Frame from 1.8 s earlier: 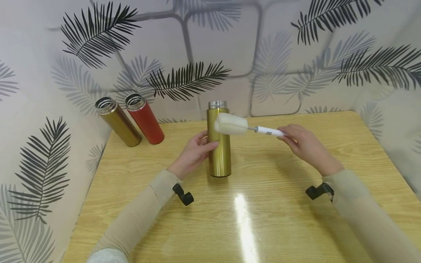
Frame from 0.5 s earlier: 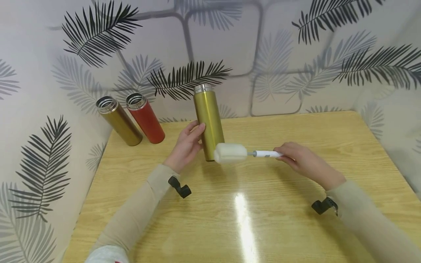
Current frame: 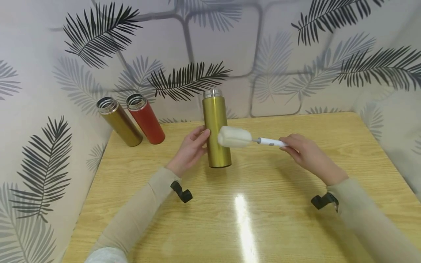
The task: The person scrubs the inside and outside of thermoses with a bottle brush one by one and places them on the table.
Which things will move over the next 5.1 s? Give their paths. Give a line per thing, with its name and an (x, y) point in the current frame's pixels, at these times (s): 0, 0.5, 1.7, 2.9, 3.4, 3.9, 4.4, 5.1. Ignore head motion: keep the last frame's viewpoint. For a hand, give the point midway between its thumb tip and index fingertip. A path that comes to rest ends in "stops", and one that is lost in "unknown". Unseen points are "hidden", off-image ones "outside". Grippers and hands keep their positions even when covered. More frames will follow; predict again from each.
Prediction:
white sponge bottle brush: (259, 140) (259, 132) (260, 147) (261, 122) (261, 138) (262, 147) (263, 135) (266, 121)
left hand: (212, 129) (219, 136) (206, 122) (214, 130) (209, 123) (207, 122) (212, 130) (218, 135)
right hand: (276, 146) (277, 138) (277, 148) (278, 132) (279, 143) (280, 146) (280, 138) (282, 130)

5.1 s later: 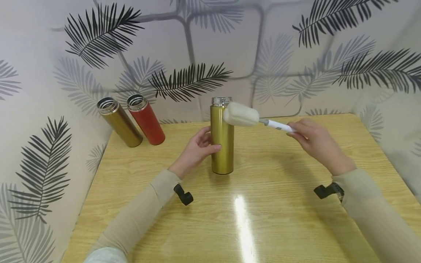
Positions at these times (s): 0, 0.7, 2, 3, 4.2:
gold thermos: (222, 137) (216, 126) (223, 139) (212, 123) (212, 116)
white sponge bottle brush: (266, 122) (261, 145) (263, 125) (258, 159) (244, 153)
left hand: (219, 136) (210, 126) (219, 137) (206, 121) (209, 116)
right hand: (283, 131) (279, 146) (280, 133) (275, 156) (265, 152)

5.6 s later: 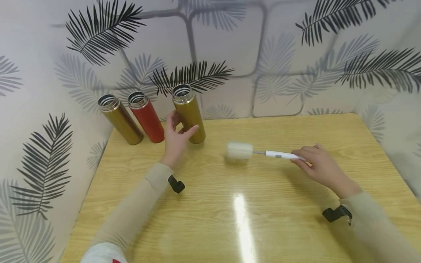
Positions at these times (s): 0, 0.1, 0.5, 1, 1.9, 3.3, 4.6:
gold thermos: (189, 115) (184, 115) (177, 117) stops
white sponge bottle brush: (266, 153) (269, 155) (275, 159) (275, 158) (287, 155) (345, 142) hidden
left hand: (192, 118) (188, 119) (180, 119) (179, 118) (179, 133) (196, 150) unknown
right hand: (284, 156) (287, 158) (294, 163) (295, 163) (305, 162) (353, 159) unknown

